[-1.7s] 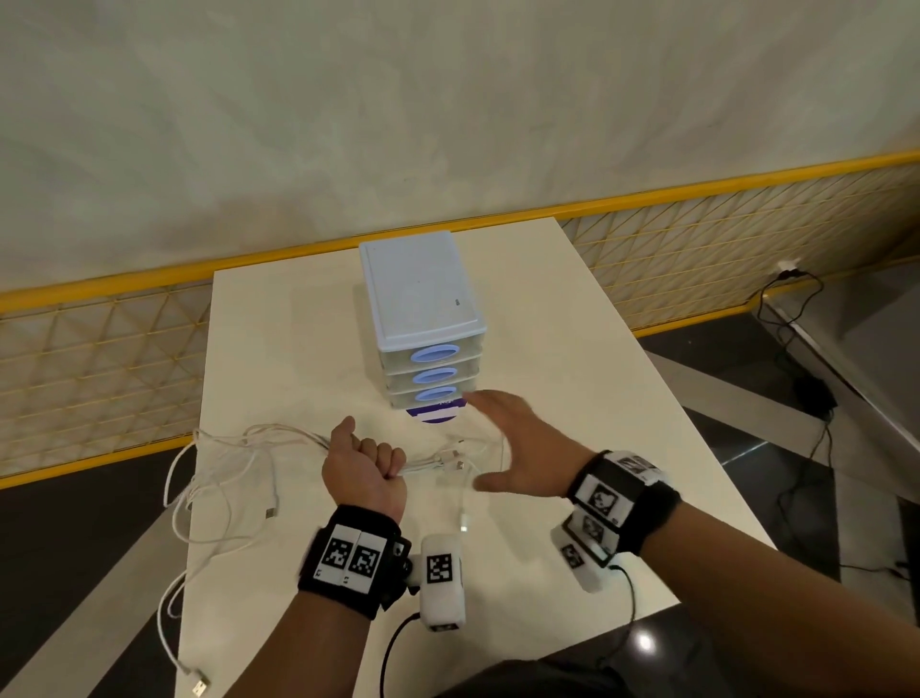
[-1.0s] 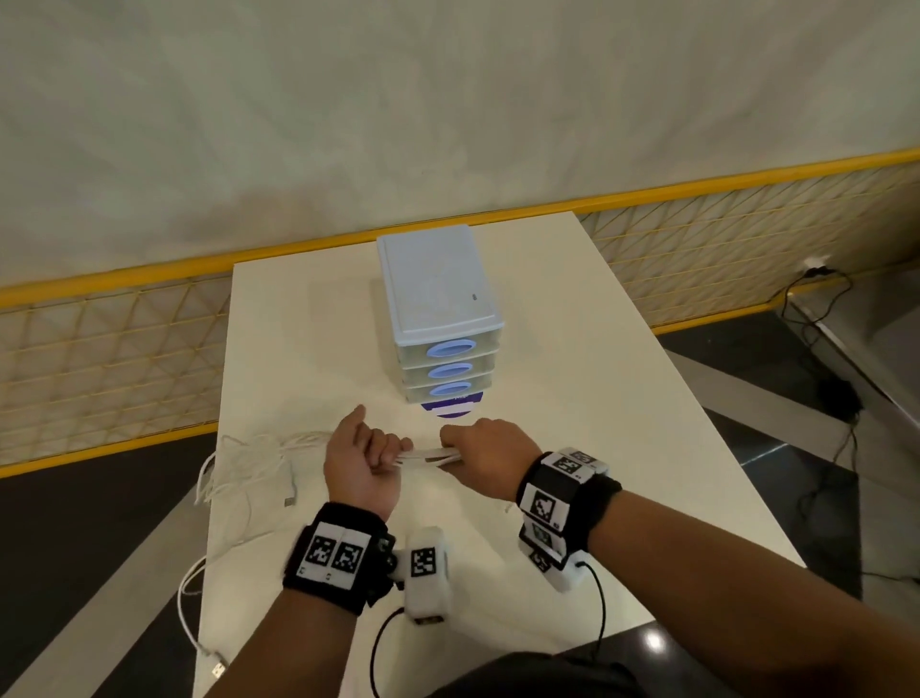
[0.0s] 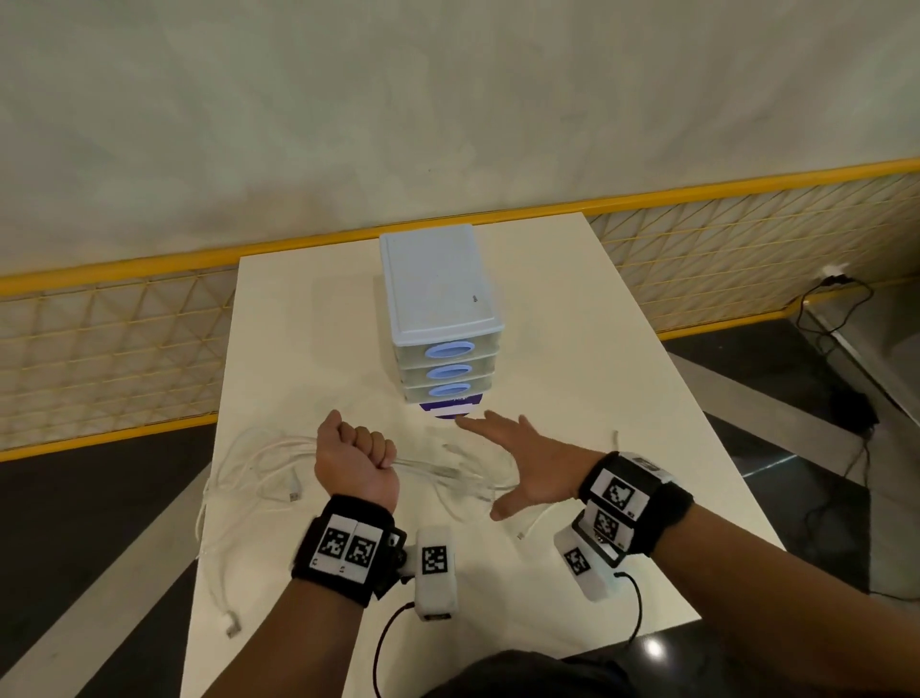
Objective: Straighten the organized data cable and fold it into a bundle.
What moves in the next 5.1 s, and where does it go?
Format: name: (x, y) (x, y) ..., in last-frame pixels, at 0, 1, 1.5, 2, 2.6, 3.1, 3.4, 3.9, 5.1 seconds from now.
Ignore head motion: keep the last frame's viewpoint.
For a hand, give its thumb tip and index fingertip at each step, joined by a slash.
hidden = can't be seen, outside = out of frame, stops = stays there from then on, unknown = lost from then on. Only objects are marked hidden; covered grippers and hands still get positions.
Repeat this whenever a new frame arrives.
bunch of white data cables: (395, 463) (392, 461) (420, 476) (422, 473) (454, 486) (415, 491) (430, 497) (400, 496) (409, 433)
left hand: (342, 419)/(344, 453) (285, 432)/(281, 471) (343, 442)/(339, 478) (305, 448)/(298, 485) (303, 462)/(303, 492) (350, 449)/(346, 492) (328, 455)/(323, 503) (325, 447)/(335, 498) (413, 449)/(422, 468)
right hand: (491, 513)/(460, 422) (469, 460)/(487, 462) (445, 512)/(443, 421) (458, 469)/(469, 474) (498, 526)/(489, 428) (418, 496)/(438, 507) (461, 495)/(478, 501) (394, 530)/(391, 464) (414, 441)/(418, 456)

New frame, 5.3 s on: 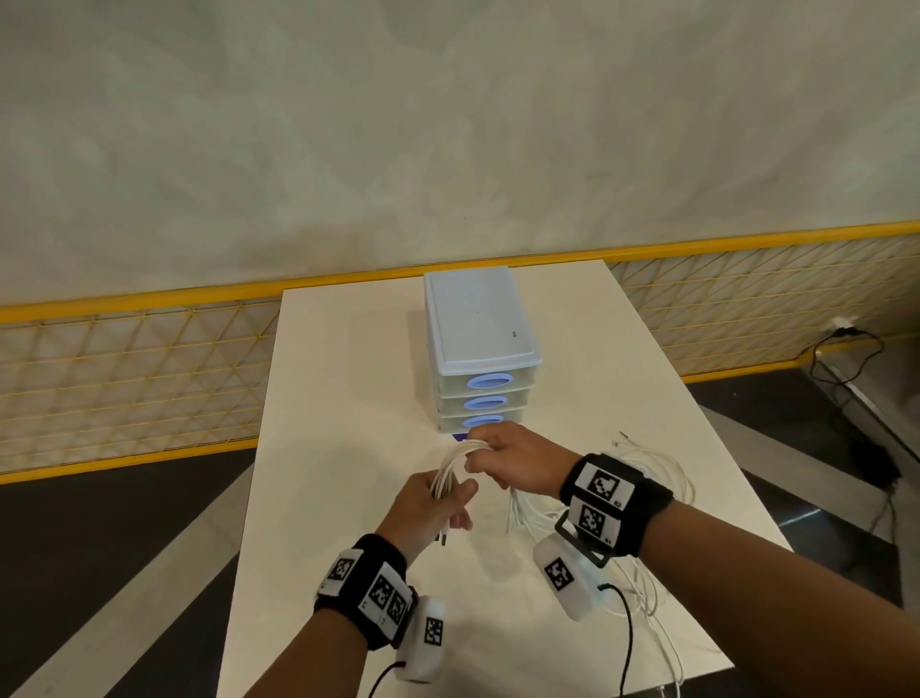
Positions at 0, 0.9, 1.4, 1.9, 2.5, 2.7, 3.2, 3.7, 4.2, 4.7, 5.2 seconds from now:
bunch of white data cables: (457, 456) (462, 468) (459, 471) (443, 462) (437, 450) (442, 444) (470, 455) (467, 449) (464, 448) (462, 446) (434, 433)
left hand: (480, 487)/(458, 506) (504, 479)/(499, 476) (495, 485)/(493, 484) (475, 459)/(484, 459) (466, 442)/(475, 465) (469, 439)/(469, 469) (499, 450)/(490, 473) (506, 460)/(499, 466) (493, 434)/(496, 472) (484, 431)/(482, 469) (460, 413)/(460, 442)
right hand: (466, 461)/(478, 472) (435, 424)/(477, 445) (427, 427)/(460, 451) (445, 488)/(449, 432) (448, 499)/(451, 480) (447, 504)/(447, 483) (464, 399)/(466, 411) (451, 394)/(462, 410) (451, 384)/(474, 403) (442, 404)/(438, 377) (461, 505)/(468, 510)

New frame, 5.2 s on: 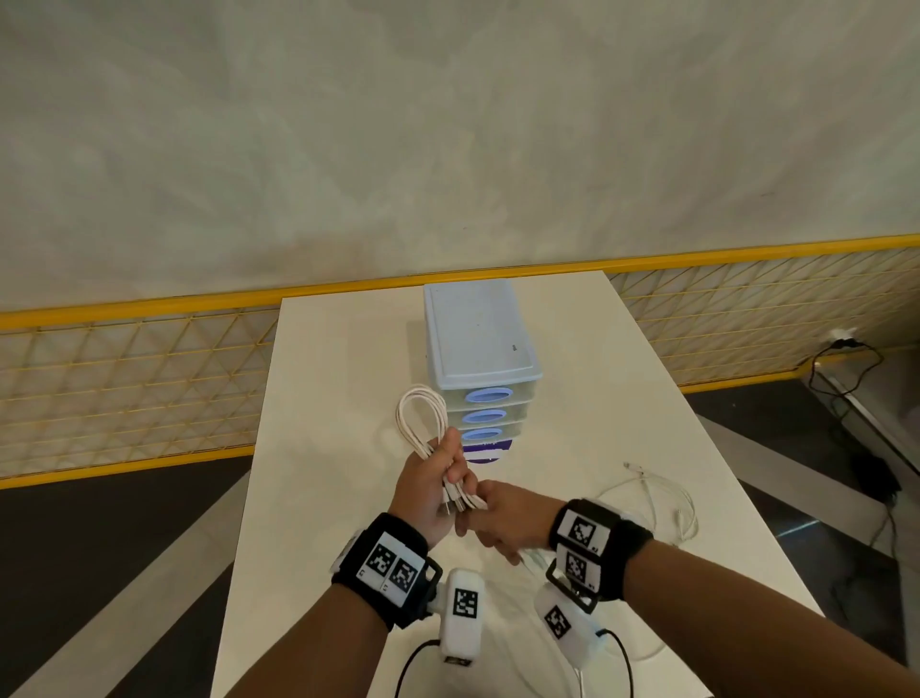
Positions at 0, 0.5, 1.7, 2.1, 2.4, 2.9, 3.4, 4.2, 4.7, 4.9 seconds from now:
bunch of white data cables: (433, 450) (419, 469) (475, 496) (482, 490) (482, 482) (477, 480) (485, 483) (474, 473) stops
left hand: (459, 431)/(459, 460) (442, 453)/(438, 483) (507, 524)/(497, 537) (516, 513)/(504, 525) (528, 511)/(511, 494) (521, 503)/(513, 499) (532, 511)/(528, 503) (515, 486)/(511, 483) (513, 485)/(506, 464) (517, 479)/(514, 469)
right hand: (459, 524)/(466, 530) (521, 505)/(553, 517) (486, 471)/(465, 444) (497, 453)/(469, 437) (481, 444)/(453, 430) (473, 449)/(446, 439) (482, 449)/(451, 409) (461, 432)/(449, 430) (457, 420)/(449, 406) (450, 406)/(441, 409)

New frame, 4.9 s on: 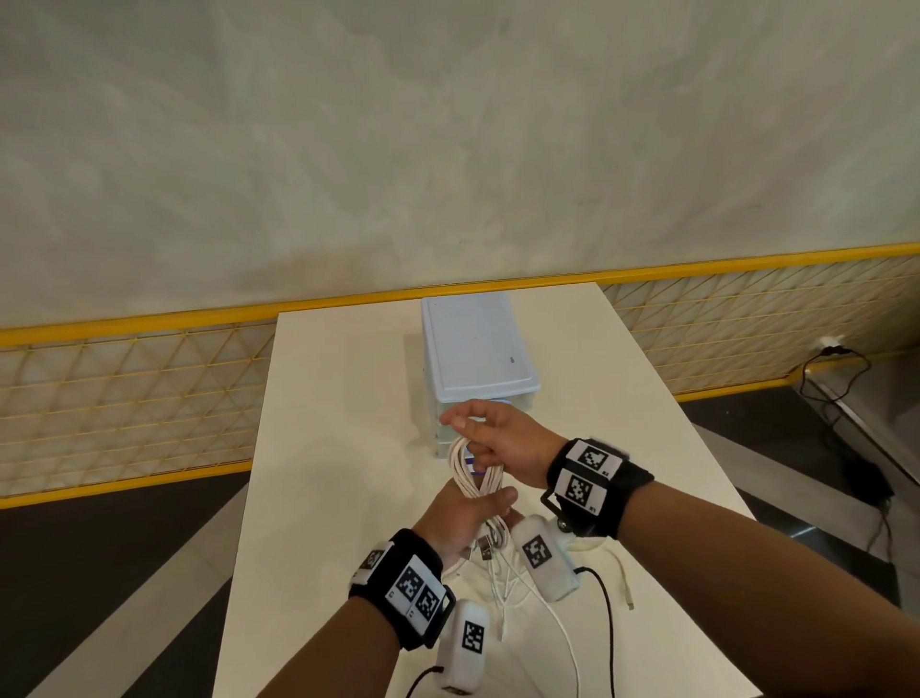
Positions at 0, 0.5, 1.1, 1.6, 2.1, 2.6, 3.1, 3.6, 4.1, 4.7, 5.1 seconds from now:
bunch of white data cables: (479, 486) (463, 480) (462, 481) (433, 464) (428, 457) (413, 472) (422, 486) (390, 459) (389, 442) (385, 462) (455, 509)
left hand: (518, 491)/(515, 481) (490, 476)/(491, 492) (492, 501)/(493, 499) (485, 473)/(466, 484) (475, 470)/(454, 484) (447, 461)/(435, 488) (442, 461)/(438, 501) (406, 430)/(412, 468) (414, 411)/(424, 451) (405, 433)/(404, 473) (466, 483)/(460, 533)
right hand: (451, 419)/(442, 423) (462, 451)/(462, 446) (460, 448)/(462, 454) (450, 515)/(455, 502) (473, 536)/(470, 546) (501, 514)/(527, 532) (500, 483)/(515, 487) (500, 563)/(480, 458) (435, 495)/(434, 509) (484, 507)/(503, 509) (476, 506)/(448, 486)

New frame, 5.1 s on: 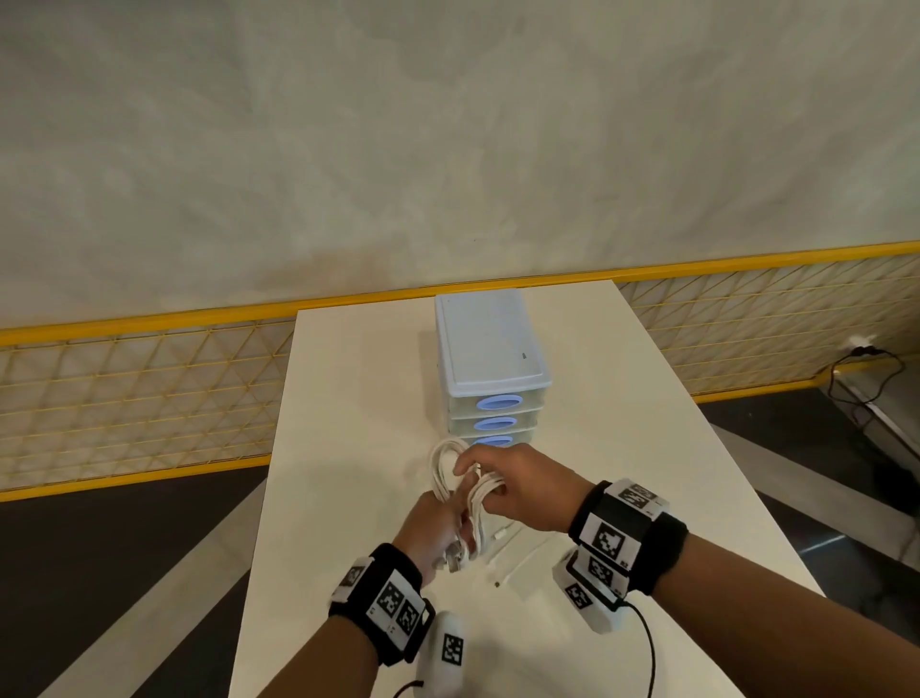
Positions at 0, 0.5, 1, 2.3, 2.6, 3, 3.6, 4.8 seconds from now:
bunch of white data cables: (464, 499) (467, 504) (473, 504) (475, 489) (452, 473) (444, 463) (420, 487) (429, 482)
left hand: (476, 475)/(469, 524) (457, 466)/(478, 516) (517, 520)/(507, 521) (507, 506)/(507, 513) (482, 477)/(495, 494) (480, 461)/(475, 491) (450, 476)/(457, 484) (474, 482)/(464, 472)
right hand: (485, 497)/(458, 476) (473, 472)/(462, 421) (489, 481)/(461, 448) (468, 462)/(458, 448) (458, 495)/(454, 470) (451, 498)/(449, 476) (500, 496)/(500, 500) (469, 531)/(457, 462)

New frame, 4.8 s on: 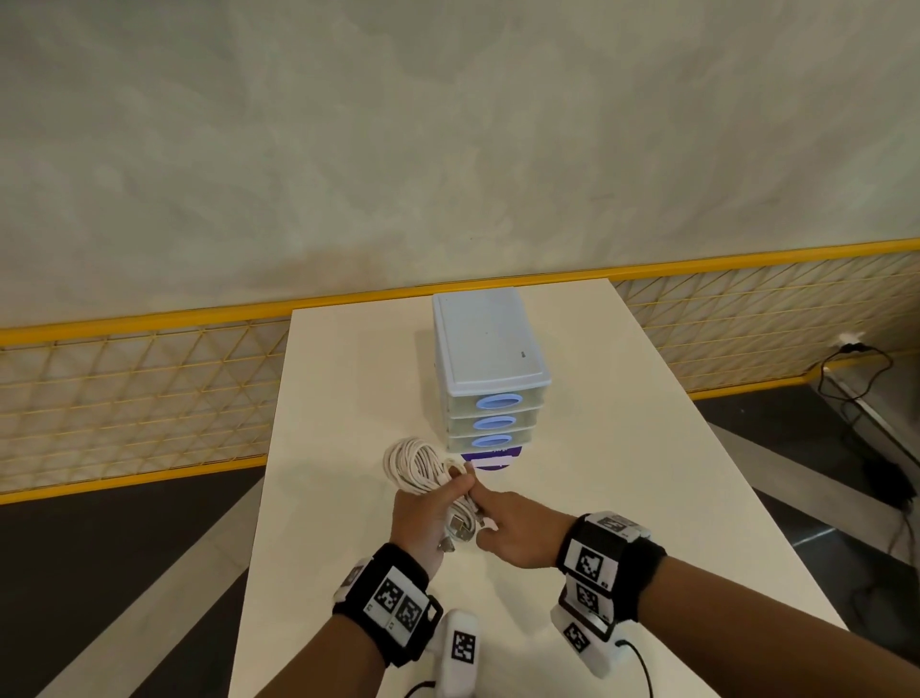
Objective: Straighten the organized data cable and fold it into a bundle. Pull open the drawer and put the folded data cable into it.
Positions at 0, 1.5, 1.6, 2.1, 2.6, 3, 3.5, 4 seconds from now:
bunch of white data cables: (431, 482) (443, 407) (452, 387) (469, 393) (468, 396) (468, 395) (485, 470) (480, 482)
clear plastic drawer with blue handle: (490, 440) (490, 440) (490, 440) (492, 437) (497, 474) (503, 492) (500, 503) (500, 503)
left hand: (476, 481)/(466, 472) (461, 433)/(452, 442) (458, 415)/(446, 420) (471, 409)/(472, 368) (465, 408)/(466, 365) (463, 414)/(467, 367) (460, 478)/(464, 472) (468, 473)/(470, 462)
right hand: (472, 531)/(458, 462) (493, 448)/(490, 443) (516, 441)/(506, 449) (529, 414)/(490, 426) (545, 494)/(504, 500) (554, 523)/(513, 530) (499, 447)/(511, 422) (450, 464)/(460, 455)

